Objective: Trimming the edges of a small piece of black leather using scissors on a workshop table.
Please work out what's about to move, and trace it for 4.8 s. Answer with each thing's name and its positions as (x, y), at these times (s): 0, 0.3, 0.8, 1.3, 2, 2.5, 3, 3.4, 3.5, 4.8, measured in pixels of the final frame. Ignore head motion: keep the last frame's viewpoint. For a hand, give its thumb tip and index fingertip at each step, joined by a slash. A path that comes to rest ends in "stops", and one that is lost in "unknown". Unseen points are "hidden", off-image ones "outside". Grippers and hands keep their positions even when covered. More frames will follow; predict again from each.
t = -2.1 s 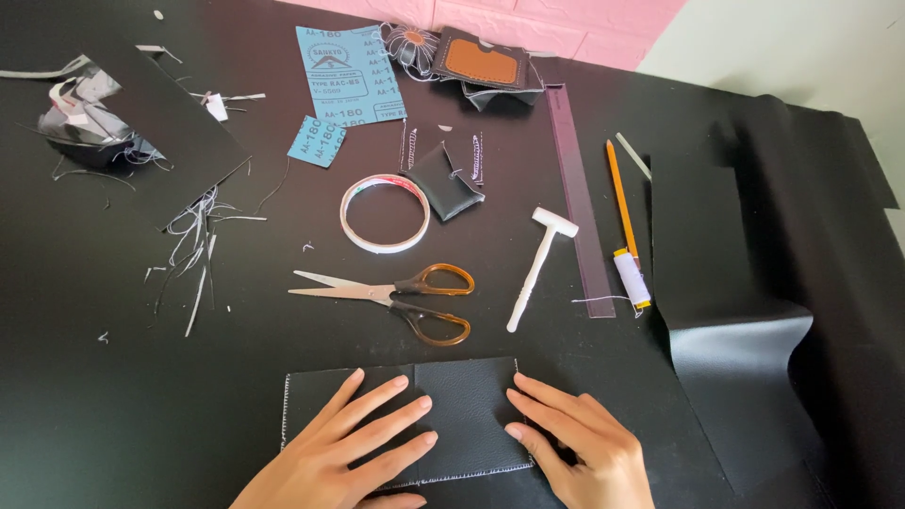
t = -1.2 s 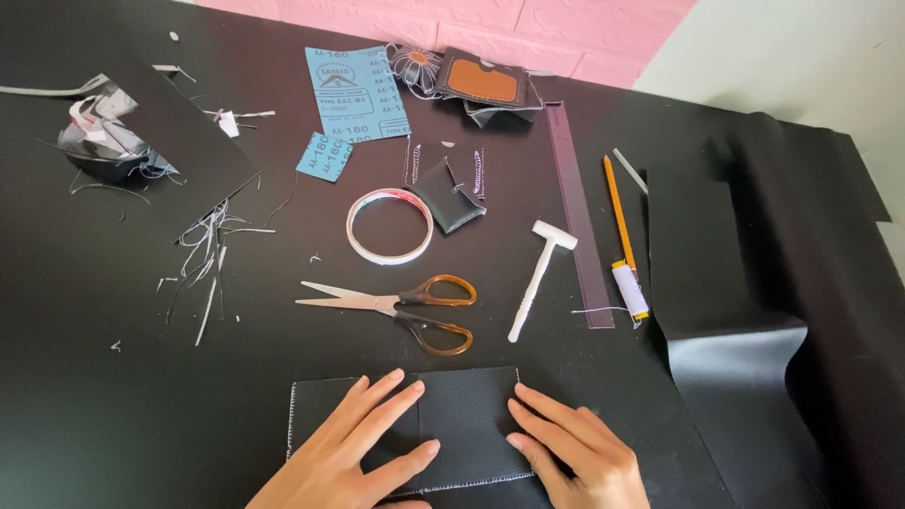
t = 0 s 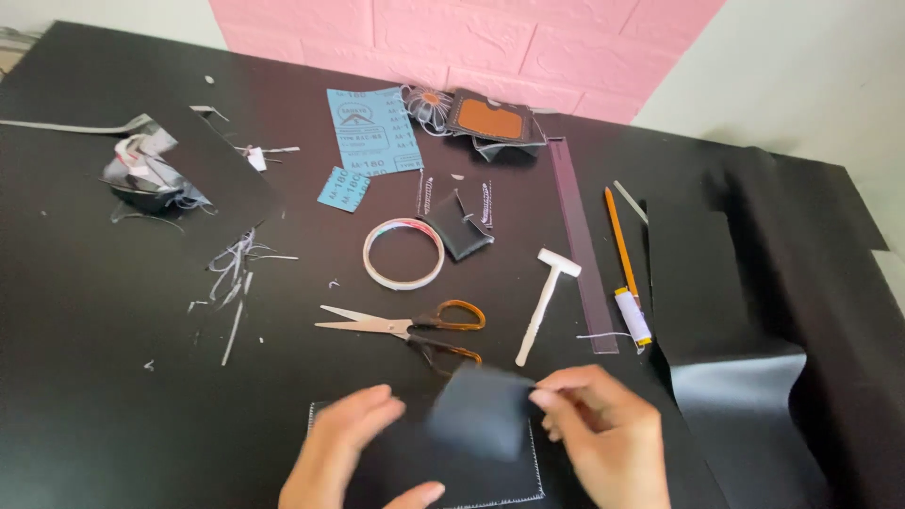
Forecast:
small black leather square: (481, 411) (411, 322) (257, 222) (172, 216) (187, 242) (178, 245) (169, 245) (164, 244) (163, 244) (221, 263)
orange-handled scissors: (402, 327) (402, 327) (419, 329) (485, 295) (330, 315) (327, 313) (320, 320) (332, 319) (332, 321) (337, 314)
left hand: (438, 481)/(402, 403) (412, 362)/(408, 324) (295, 271)/(268, 219) (221, 262)/(192, 217) (253, 285)/(211, 223) (249, 285)/(211, 230) (229, 278)/(200, 226) (226, 275)/(183, 211) (228, 275)/(186, 212) (255, 278)/(258, 300)
right hand: (540, 392)/(540, 397) (484, 351)/(475, 353) (466, 349)/(459, 312) (479, 323)/(450, 327) (321, 378)/(307, 366) (327, 382)/(311, 372) (309, 382)/(325, 401) (319, 375)/(335, 399) (320, 377)/(337, 399) (328, 363)/(327, 386)

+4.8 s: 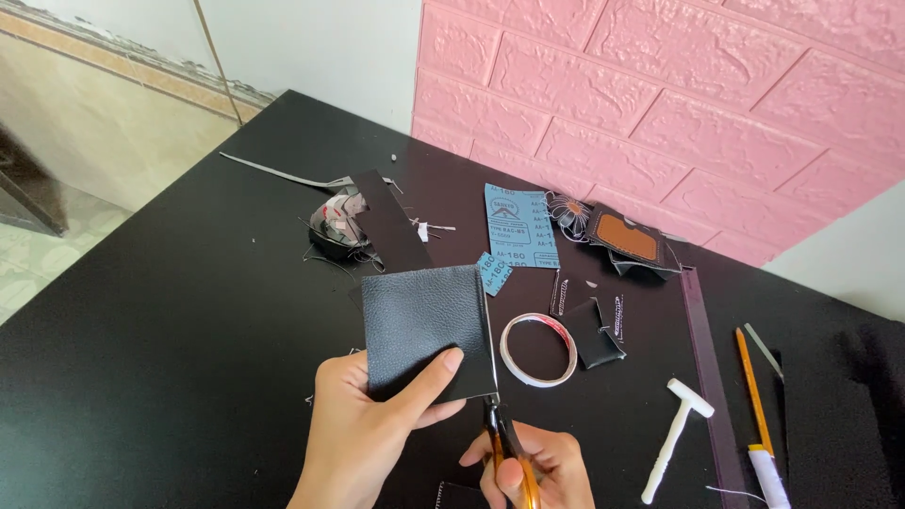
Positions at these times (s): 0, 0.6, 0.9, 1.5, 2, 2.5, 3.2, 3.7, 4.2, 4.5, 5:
small black leather square: (428, 335) (423, 332) (424, 336) (378, 359) (379, 368) (373, 366) (353, 378) (347, 379) (397, 368) (487, 427) outside
orange-handled scissors: (495, 402) (490, 397) (491, 399) (449, 399) (449, 404) (447, 402) (426, 407) (427, 403) (558, 416) (549, 448) (540, 441)
left hand: (454, 356)/(451, 377) (451, 352)/(457, 355) (452, 355)/(457, 357) (403, 375)/(409, 380) (406, 386)/(413, 387) (401, 385)/(406, 390) (383, 393)/(373, 408) (372, 388)/(378, 392) (370, 368)/(403, 335) (486, 449)/(486, 427) outside/(550, 505)
right hand: (500, 456)/(466, 471) (491, 459)/(474, 478) (492, 451)/(473, 481) (455, 454)/(426, 485) (454, 456)/(424, 478) (441, 454)/(429, 484) (426, 461)/(420, 489) (436, 448)/(412, 490) (556, 464)/(566, 439) (566, 481)/(568, 416) outside

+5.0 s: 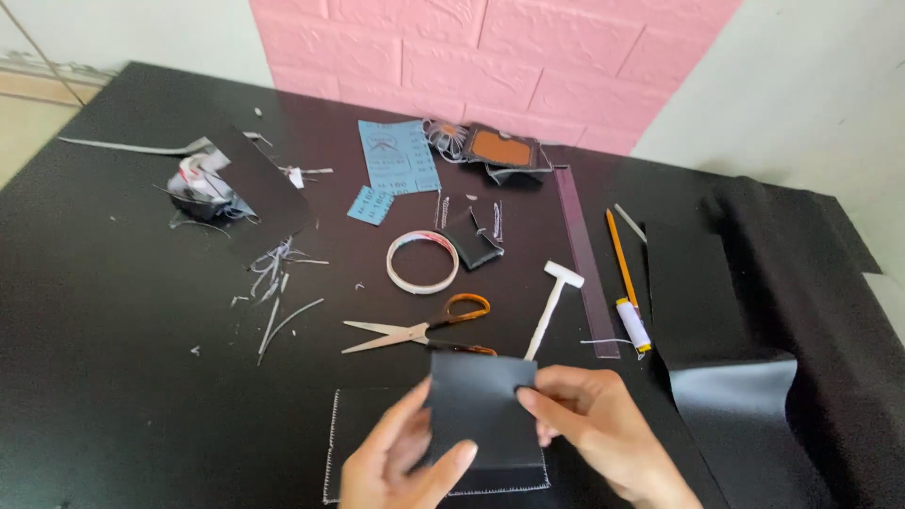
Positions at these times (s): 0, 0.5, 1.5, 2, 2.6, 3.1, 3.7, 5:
small black leather square: (484, 411) (494, 446) (491, 443) (491, 444) (492, 445) (492, 443) (489, 445) (505, 443)
black leather wallet panel with white stitching: (417, 445) (417, 445) (417, 445) (417, 445) (417, 445) (417, 445) (417, 445) (456, 441)
left hand: (467, 445)/(436, 386) outside/(453, 432) (457, 497)/(450, 432) (456, 499)/(450, 435) (456, 508)/(447, 439) (456, 505)/(447, 434) (358, 476)/(307, 415) (488, 506)/(444, 426)
right hand: (516, 399)/(525, 422) (526, 431)/(536, 441) (530, 477)/(525, 415) (538, 465)/(525, 414) (536, 464)/(526, 416) (537, 461)/(525, 420) (519, 472)/(524, 422) (521, 470)/(503, 425)

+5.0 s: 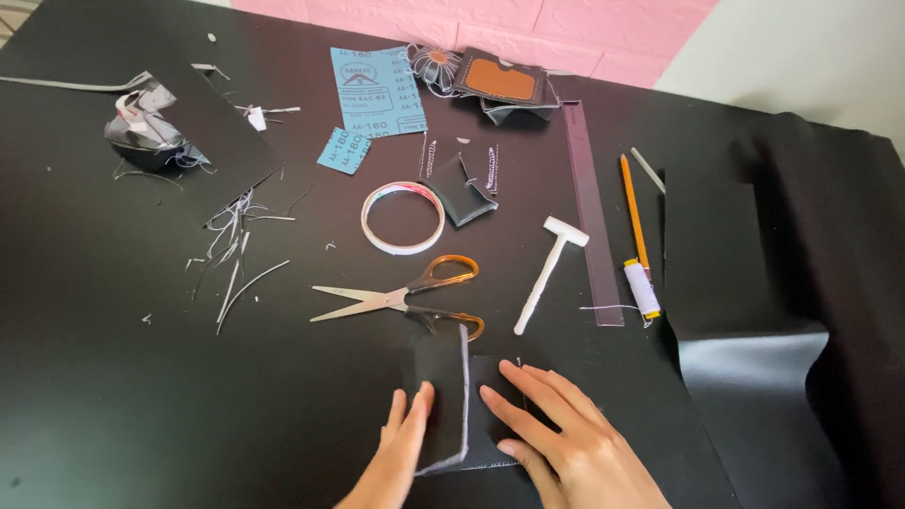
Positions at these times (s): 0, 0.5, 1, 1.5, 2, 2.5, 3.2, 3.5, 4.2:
black leather wallet panel with white stitching: (441, 403) (470, 411) (471, 410) (471, 418) (477, 442) (484, 449) (481, 435) (479, 439) (492, 417)
left hand: (471, 473)/(431, 387) (494, 508)/(484, 424) (502, 491)/(488, 421) (453, 442)/(433, 363) (453, 439)/(462, 428) (444, 445)/(466, 422) (459, 442)/(467, 419) (441, 419)/(419, 456) (480, 472)/(489, 408)
right hand: (505, 441)/(487, 394) (514, 438)/(499, 414) (555, 414)/(548, 381) (508, 428)/(522, 391) (531, 455)/(531, 430) (544, 437)/(531, 423) (528, 433)/(526, 420) (529, 433)/(534, 419) (552, 405)/(554, 367)

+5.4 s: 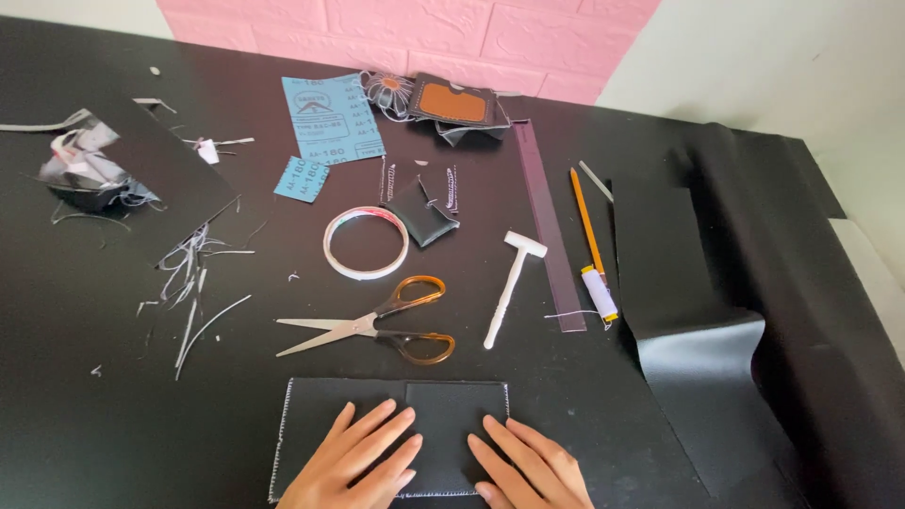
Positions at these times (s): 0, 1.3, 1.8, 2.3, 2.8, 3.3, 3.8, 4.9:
left hand: (408, 478)/(418, 444) (422, 504)/(416, 433) (421, 503)/(413, 431) (423, 502)/(413, 433) (423, 502)/(415, 432) (420, 505)/(419, 431) (400, 473)/(412, 425) (413, 477)/(410, 422)
right hand: (485, 472)/(471, 441) (506, 450)/(498, 433) (507, 450)/(498, 432) (506, 448)/(496, 435) (507, 454)/(501, 450) (501, 461)/(505, 444) (500, 462)/(483, 403) (517, 443)/(521, 390)

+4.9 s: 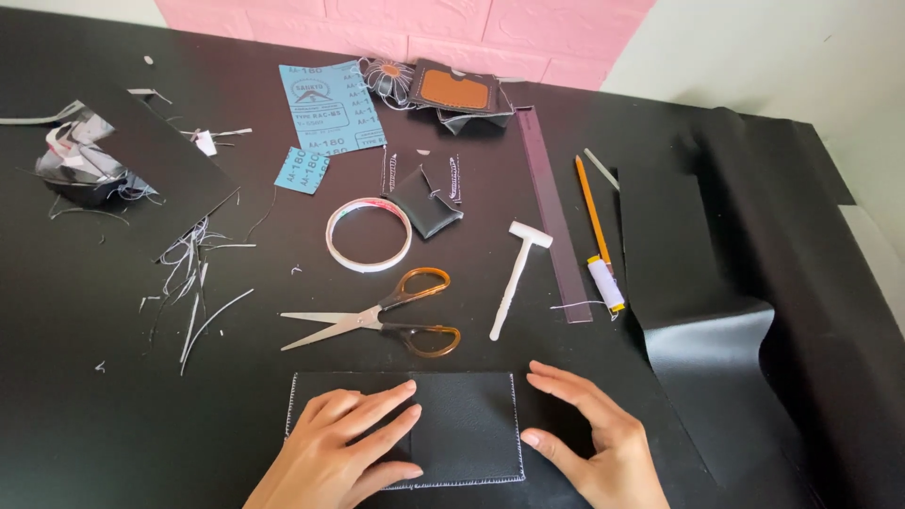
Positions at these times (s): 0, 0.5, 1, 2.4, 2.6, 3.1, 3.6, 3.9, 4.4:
left hand: (420, 469)/(416, 415) (418, 474)/(417, 417) (419, 475)/(416, 416) (419, 472)/(415, 404) (418, 472)/(414, 406) (426, 476)/(414, 395) (416, 504)/(414, 440) (421, 486)/(419, 434) (423, 483)/(423, 426)
right hand: (525, 435)/(529, 382) (514, 438)/(503, 393) (513, 439)/(505, 396) (506, 457)/(504, 405) (505, 456)/(504, 398) (497, 395)/(491, 378) (512, 464)/(527, 439) (488, 478)/(479, 433) (501, 464)/(484, 425)

